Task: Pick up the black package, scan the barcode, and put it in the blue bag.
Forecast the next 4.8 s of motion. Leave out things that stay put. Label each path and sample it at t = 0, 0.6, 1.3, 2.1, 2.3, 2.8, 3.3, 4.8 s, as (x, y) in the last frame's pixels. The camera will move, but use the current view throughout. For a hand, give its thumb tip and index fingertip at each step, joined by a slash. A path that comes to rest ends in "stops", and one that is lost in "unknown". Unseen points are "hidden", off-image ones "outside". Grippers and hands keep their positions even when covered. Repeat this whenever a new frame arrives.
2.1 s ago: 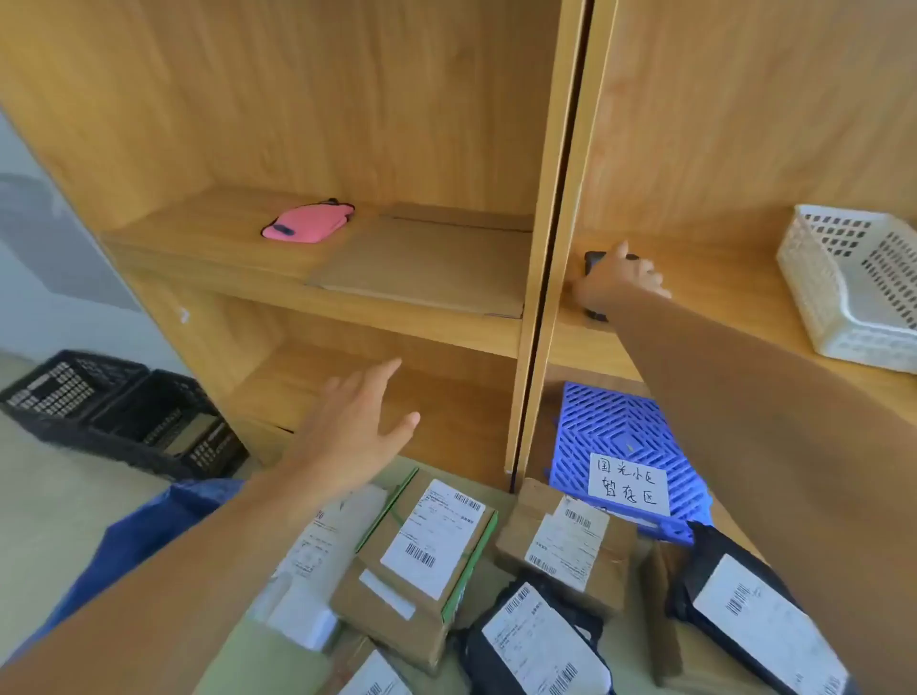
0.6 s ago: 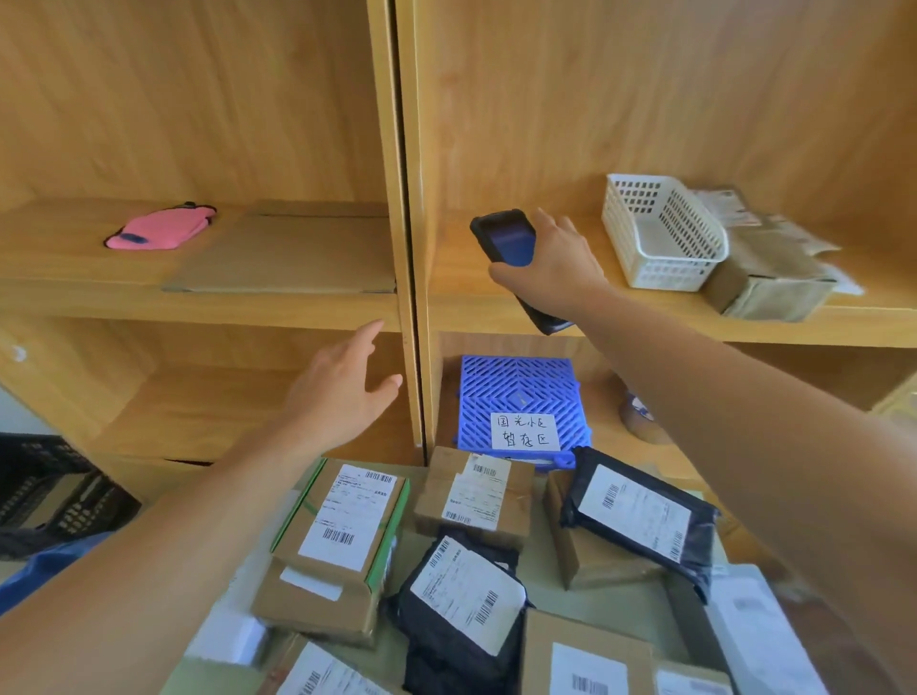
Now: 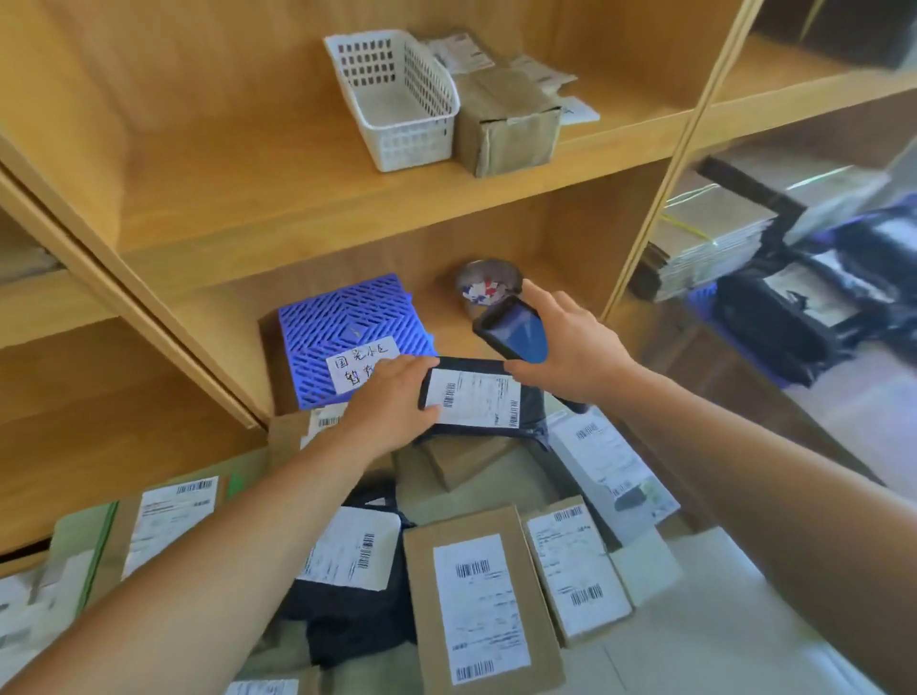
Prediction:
black handheld barcode scanner: (523, 341) (564, 384) (548, 399) (521, 400) (506, 402) (458, 409) (186, 475) outside
black plastic package with white label: (479, 398) (472, 403) (459, 417) (436, 398) (414, 364) (369, 380) (150, 466) outside
left hand: (439, 405)/(433, 356) (448, 390)/(417, 377) (408, 409)/(415, 410) (388, 426)/(383, 413) (366, 436)/(355, 408) (320, 460)/(299, 428) (65, 588)/(66, 569) outside
right hand: (503, 364)/(524, 278) (545, 400)/(568, 330) (527, 414)/(558, 342) (500, 420)/(535, 344) (481, 420)/(519, 345) (431, 425)/(470, 350) (164, 514)/(184, 389) outside

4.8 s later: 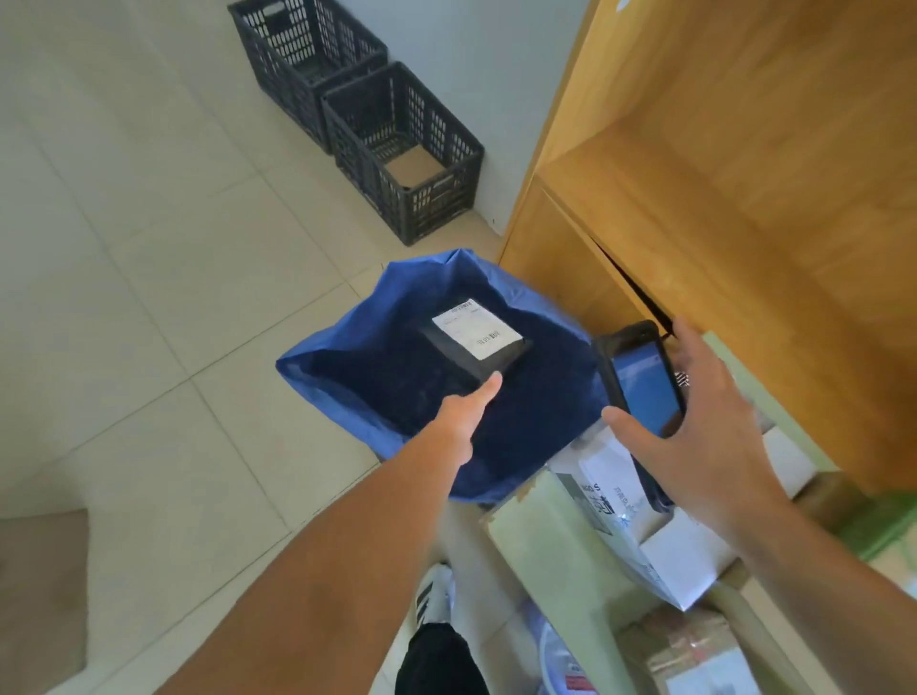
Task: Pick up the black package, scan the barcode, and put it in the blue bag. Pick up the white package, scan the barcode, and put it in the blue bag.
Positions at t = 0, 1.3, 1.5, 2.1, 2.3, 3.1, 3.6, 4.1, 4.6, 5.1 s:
black handheld barcode scanner: (645, 398) outside outside outside outside outside outside outside outside outside
left hand: (505, 368)/(477, 401) outside outside outside outside outside outside outside outside outside
right hand: (609, 412)/(682, 318) outside outside unknown

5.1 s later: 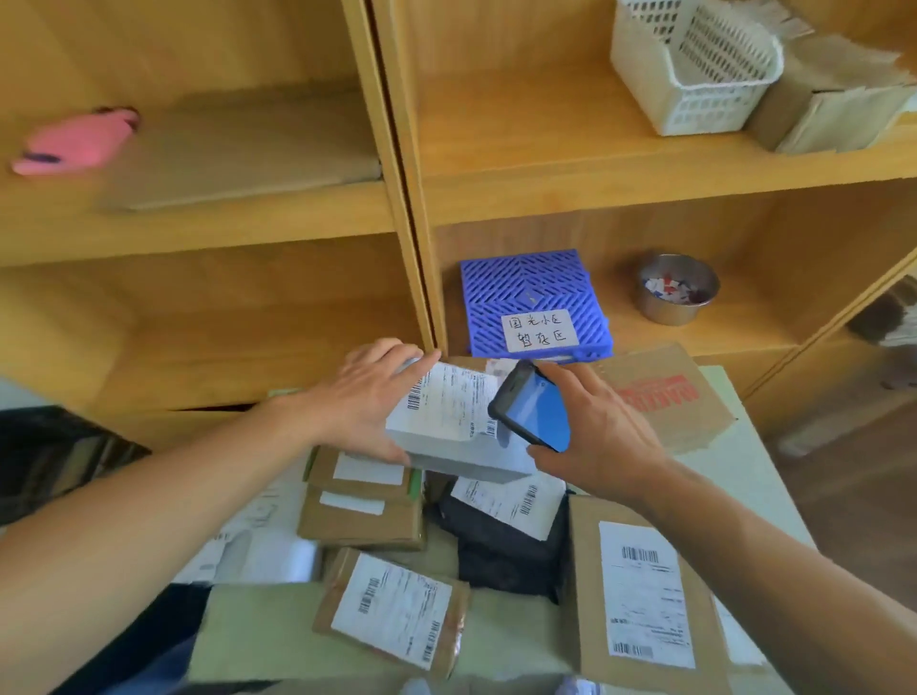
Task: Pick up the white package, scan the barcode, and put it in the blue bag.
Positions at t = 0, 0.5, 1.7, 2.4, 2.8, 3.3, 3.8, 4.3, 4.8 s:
black handheld barcode scanner: (537, 410) (235, 422) (0, 501) (31, 553) (127, 568) (184, 574) (156, 556) (57, 509) (39, 503)
white box package with label: (456, 417) (158, 450) outside (97, 605) (156, 601) (212, 618) (206, 632) stops
left hand: (418, 461)/(437, 342) (125, 522)/(84, 395) outside (14, 680)/(52, 583) (87, 669)/(119, 582) (145, 668)/(189, 592) (114, 637)/(149, 577) (30, 541)/(36, 493) (17, 483)/(20, 418)
right hand: (528, 446)/(541, 363) (224, 460)/(232, 363) outside (15, 585)/(46, 509) (110, 594)/(146, 529) (169, 599)/(202, 540) (139, 583)/(173, 522) (34, 534)/(90, 461) (15, 531)/(80, 442)

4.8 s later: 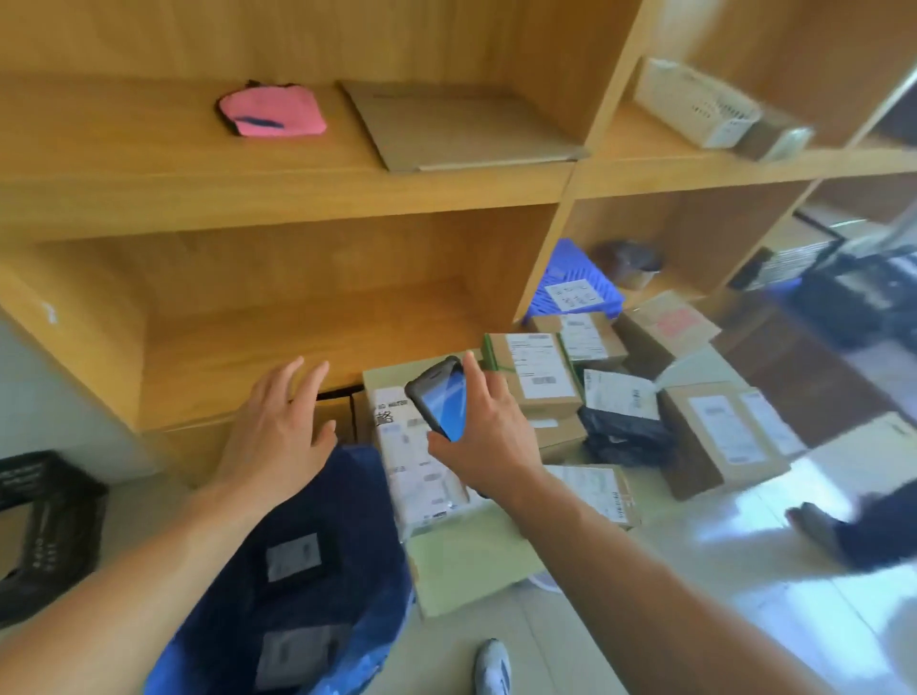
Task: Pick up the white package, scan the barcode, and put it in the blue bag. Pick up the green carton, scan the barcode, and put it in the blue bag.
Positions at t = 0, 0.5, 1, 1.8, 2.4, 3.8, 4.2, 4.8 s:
black handheld barcode scanner: (443, 403) (595, 394) (607, 410) (596, 397) (509, 392) (288, 497) (280, 504) (302, 482)
green-edged carton: (533, 370) (533, 370) (531, 369) (512, 386) (395, 337) (220, 574) (296, 605) (276, 549)
left hand: (330, 425)/(317, 365) (497, 403)/(470, 366) (509, 382)/(469, 390) (507, 417)/(500, 417) (415, 392)/(380, 374) (215, 626)/(224, 636) (279, 626)/(282, 649) (249, 597)/(250, 622)
right hand: (428, 430)/(469, 348) (583, 419)/(616, 346) (596, 426)/(619, 368) (586, 417)/(606, 353) (506, 414)/(505, 345) (286, 530)/(276, 441) (281, 533)/(268, 460) (302, 511)/(289, 441)

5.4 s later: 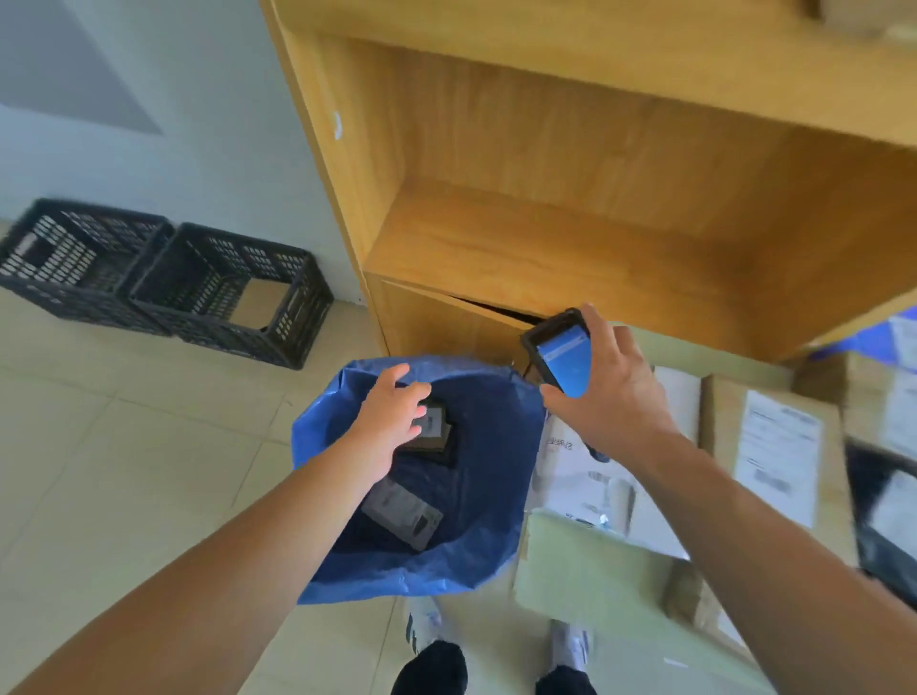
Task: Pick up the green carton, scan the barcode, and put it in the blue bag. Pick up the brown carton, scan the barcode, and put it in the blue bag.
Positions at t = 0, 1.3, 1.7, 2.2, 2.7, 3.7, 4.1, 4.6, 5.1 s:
black handheld barcode scanner: (566, 361) outside outside outside outside outside outside outside outside
brown carton with red print: outside outside outside outside outside outside outside outside (914, 407)
left hand: (420, 387)/(409, 365) outside outside outside outside outside outside outside outside
right hand: (545, 385)/(587, 303) outside outside outside outside outside outside outside outside

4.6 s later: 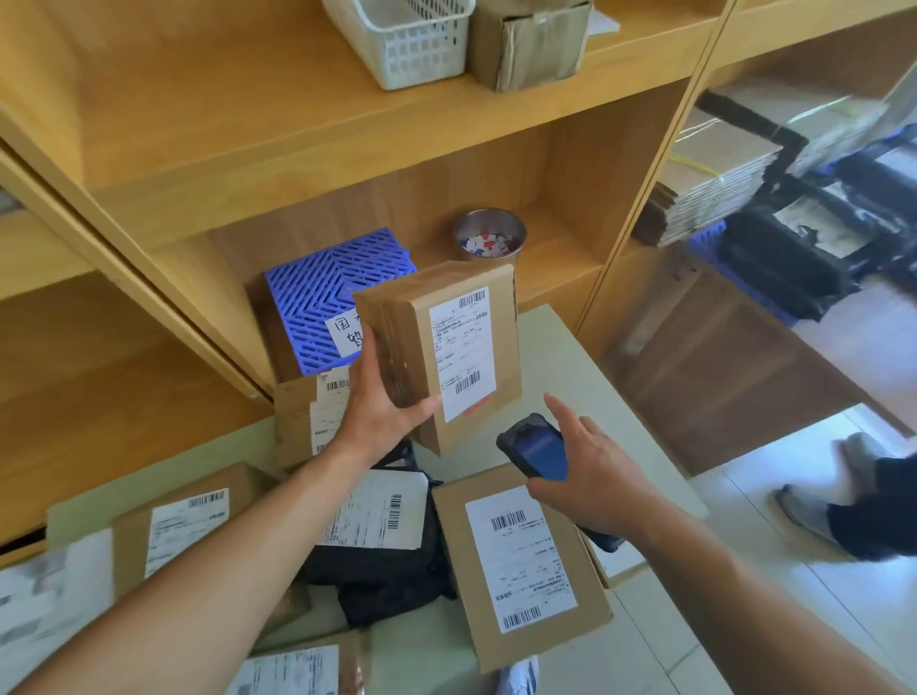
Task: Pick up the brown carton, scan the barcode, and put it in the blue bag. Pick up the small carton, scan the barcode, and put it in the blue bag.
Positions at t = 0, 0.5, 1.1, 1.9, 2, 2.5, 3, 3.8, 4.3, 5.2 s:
black handheld barcode scanner: (540, 453) (351, 490) outside outside outside outside outside outside outside (579, 534)
brown carton with red print: (444, 351) (241, 444) outside outside outside outside outside outside hidden hidden
left hand: (448, 392)/(377, 315) (196, 525)/(83, 461) outside outside outside outside outside outside outside (472, 514)/(451, 469)
right hand: (528, 480)/(549, 390) (347, 535)/(344, 419) outside outside outside outside outside outside outside (557, 565)/(593, 459)

